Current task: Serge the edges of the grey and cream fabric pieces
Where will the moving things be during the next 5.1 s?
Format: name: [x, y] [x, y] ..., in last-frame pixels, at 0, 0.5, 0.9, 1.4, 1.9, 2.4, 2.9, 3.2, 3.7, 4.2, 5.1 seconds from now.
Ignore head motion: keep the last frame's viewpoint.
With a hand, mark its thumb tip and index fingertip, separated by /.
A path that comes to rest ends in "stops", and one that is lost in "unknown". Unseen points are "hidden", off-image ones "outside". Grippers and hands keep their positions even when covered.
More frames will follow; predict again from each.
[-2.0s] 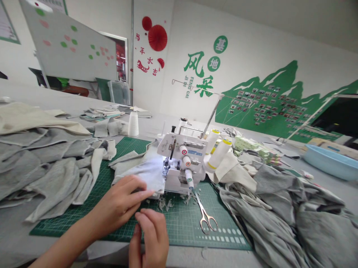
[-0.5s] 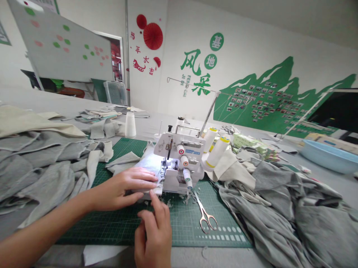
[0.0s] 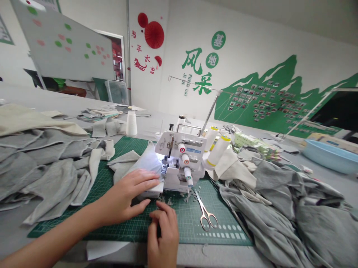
grey fabric piece: [134, 165] [135, 165] [134, 167] [133, 169] [129, 175] [127, 179] [127, 180] stops
left hand: [146, 197]/[161, 184] [151, 195]/[163, 179] [156, 196]/[163, 177] [159, 196]/[162, 177] [172, 205]/[165, 182] [169, 204]/[166, 184] [160, 208]/[163, 189] [158, 208]/[164, 188] [156, 203]/[164, 185] [155, 207]/[162, 184] [156, 202]/[163, 181]
right hand: [159, 222]/[149, 219] [158, 223]/[148, 221] [157, 224]/[147, 221] [157, 221]/[147, 217] [154, 205]/[142, 193] [151, 206]/[146, 208] [143, 216]/[146, 221] [150, 204]/[149, 207] [137, 219]/[134, 226] [138, 218]/[140, 218] [140, 216]/[141, 219]

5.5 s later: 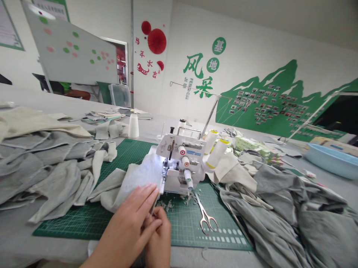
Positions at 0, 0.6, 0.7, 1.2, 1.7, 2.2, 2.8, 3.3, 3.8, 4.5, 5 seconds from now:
left hand: [155, 217]/[162, 191] [155, 207]/[164, 187] [156, 206]/[165, 186] [156, 213]/[162, 189] [155, 210]/[166, 188] [156, 205]/[166, 185] [156, 224]/[165, 202] [156, 213]/[163, 196] [154, 207]/[164, 193] [156, 205]/[157, 196] [149, 193]/[153, 196]
right hand: [145, 211]/[146, 222] [145, 217]/[146, 224] [144, 218]/[146, 222] [145, 218]/[146, 224] [147, 219]/[148, 222] [146, 215]/[149, 222] [146, 214]/[145, 216] [147, 215]/[150, 218] [150, 209]/[147, 216] [144, 233]/[139, 230] [143, 228]/[139, 228]

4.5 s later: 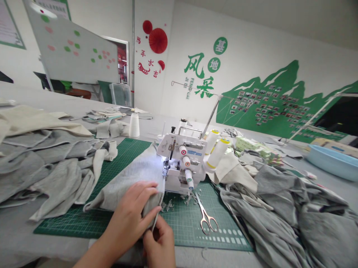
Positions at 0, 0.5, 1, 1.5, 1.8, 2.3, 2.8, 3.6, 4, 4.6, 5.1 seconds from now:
grey fabric piece: [134, 179] [135, 179] [136, 184] [135, 176] [136, 175] [137, 173] [137, 174] [137, 171] stops
left hand: [156, 204]/[158, 195] [149, 193]/[154, 196] [143, 246]/[143, 244] [150, 205]/[163, 191] [152, 206]/[165, 190] [158, 205]/[165, 185] [151, 215]/[164, 195] [154, 205]/[165, 188] [154, 200]/[166, 186] [152, 198]/[163, 193] [151, 207]/[162, 195]
right hand: [144, 232]/[139, 229] [143, 228]/[140, 227] [141, 224]/[142, 219] [145, 208]/[146, 217] [145, 220]/[144, 224] [143, 222]/[146, 232] [144, 220]/[139, 231] [146, 213]/[143, 222] [147, 208]/[145, 220] [149, 207]/[144, 215] [151, 204]/[146, 214]

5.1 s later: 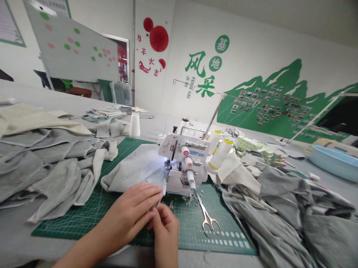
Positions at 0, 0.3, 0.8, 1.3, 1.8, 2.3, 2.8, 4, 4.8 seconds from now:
grey fabric piece: [137, 170] [137, 171] [138, 169] [137, 169] [137, 168] [138, 168] [138, 166] [137, 163] [136, 162]
left hand: [152, 210]/[164, 197] [150, 201]/[160, 187] [150, 197]/[162, 185] [156, 203]/[167, 187] [153, 204]/[165, 190] [147, 206]/[161, 197] [148, 202]/[160, 193] [152, 197]/[164, 185] [154, 194]/[164, 179]
right hand: [152, 206]/[147, 216] [158, 205]/[158, 207] [165, 199]/[159, 201] [215, 221]/[212, 228] [166, 213]/[160, 184] [166, 209]/[160, 188] [169, 208]/[162, 190] [206, 226]/[207, 214] [219, 235]/[209, 226]

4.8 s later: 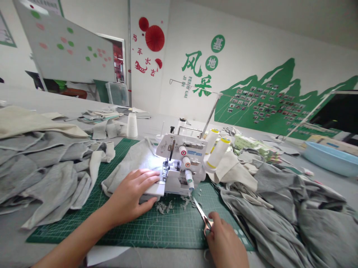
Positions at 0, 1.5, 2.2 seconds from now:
metal scissors: [205, 218] [218, 222] [222, 219]
left hand: [153, 195]/[162, 180] [160, 167]/[161, 165] [157, 168]/[158, 168]
right hand: [218, 233]/[207, 225] [234, 232]/[219, 219] [228, 230]/[221, 223]

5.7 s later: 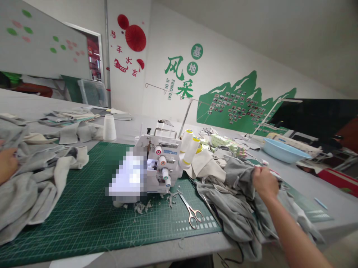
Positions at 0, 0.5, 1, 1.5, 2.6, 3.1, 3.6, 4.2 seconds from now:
grey fabric piece: [249, 177] [236, 184] [210, 198] [134, 238] [132, 239] [142, 241] [79, 217] [65, 220]

